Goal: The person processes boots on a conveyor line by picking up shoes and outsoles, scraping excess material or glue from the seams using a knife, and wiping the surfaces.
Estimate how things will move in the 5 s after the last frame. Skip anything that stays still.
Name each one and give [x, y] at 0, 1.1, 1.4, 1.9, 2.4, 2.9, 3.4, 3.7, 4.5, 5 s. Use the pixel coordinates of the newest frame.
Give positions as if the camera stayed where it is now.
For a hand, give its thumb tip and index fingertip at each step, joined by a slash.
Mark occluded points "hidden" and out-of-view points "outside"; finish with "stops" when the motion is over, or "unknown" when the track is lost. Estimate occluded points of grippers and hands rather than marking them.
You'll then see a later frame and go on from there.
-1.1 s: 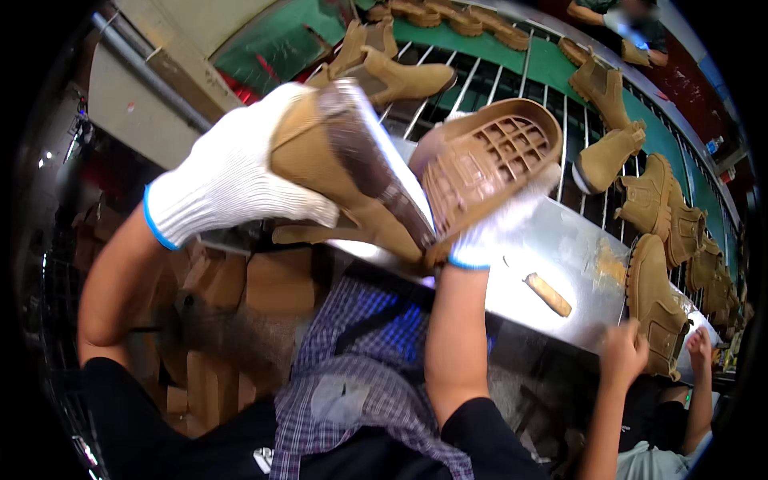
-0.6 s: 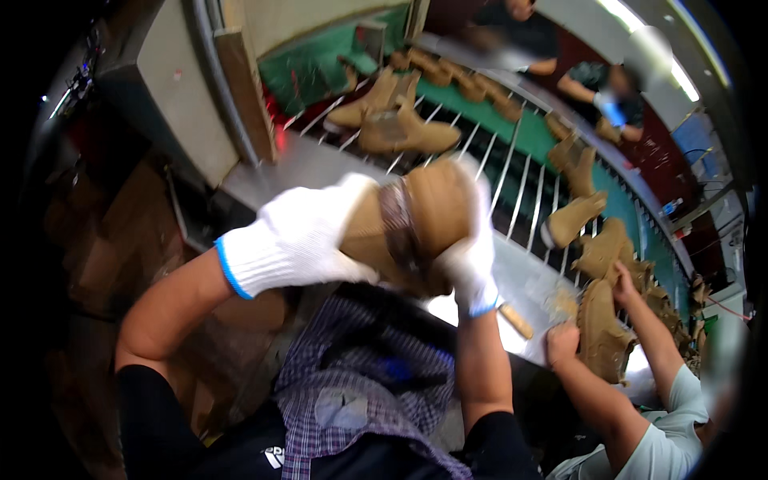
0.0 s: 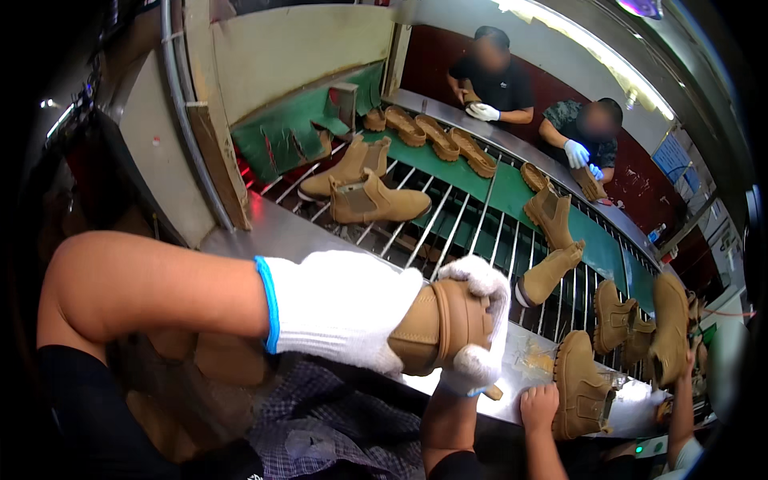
tan suede Chelsea boot: [414, 328] [403, 432] [378, 430] [362, 425] [356, 417] [350, 421] [352, 414] [347, 411] [366, 284] [377, 292]
brown rubber lug outsole: [463, 322] [444, 436] [418, 434] [403, 432] [399, 424] [396, 421] [392, 419] [388, 419] [377, 263] [397, 280]
wooden-handled knife: [490, 390] [490, 390] [490, 390] [490, 390] [490, 390] [490, 390] [490, 390] [490, 390] [462, 367] [386, 347]
left hand: [398, 373]/[395, 296] [369, 471]/[406, 444] outside outside [300, 474]/[320, 477] [379, 418]/[370, 394] [367, 423]/[346, 382] [362, 432]/[340, 386] [351, 309]/[368, 254] [348, 281]/[365, 224]
right hand: [463, 361]/[472, 279] outside outside [380, 455]/[402, 431] [393, 424]/[409, 402] [398, 394]/[401, 417] [390, 411]/[394, 433] [375, 416]/[394, 434] [456, 373]/[469, 365] [376, 361]/[390, 342]

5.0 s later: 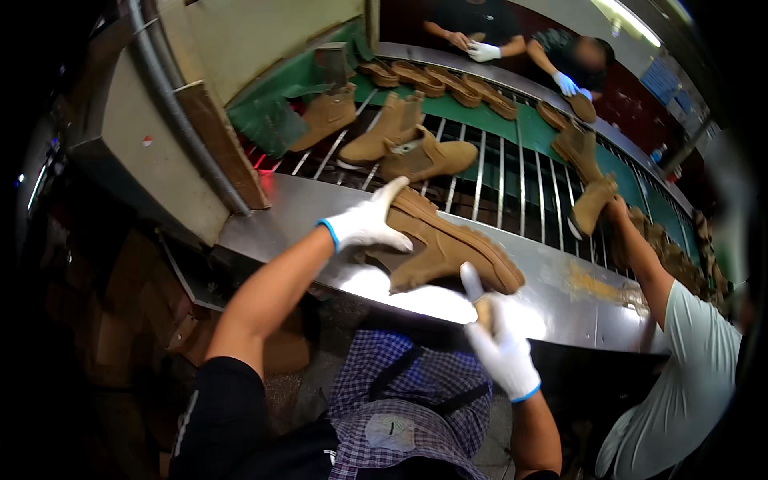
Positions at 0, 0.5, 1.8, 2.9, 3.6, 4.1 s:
tan suede Chelsea boot: [439, 251] [433, 288] [422, 282] [436, 273] [430, 270] [428, 267]
brown rubber lug outsole: [456, 234] [450, 254] [441, 248] [443, 246] [444, 232] [442, 227]
wooden-handled knife: [481, 305] [459, 285] [407, 274] [452, 299] [445, 260] [460, 274]
left hand: [409, 248]/[403, 184] [428, 307]/[393, 232] [401, 296]/[378, 232] [405, 288]/[385, 233] [418, 261]/[417, 226] [420, 248]/[418, 222]
right hand: [474, 321]/[480, 299] [454, 298]/[471, 286] [414, 288]/[424, 274] [449, 312]/[470, 303] [442, 258]/[442, 283] [454, 286]/[461, 282]

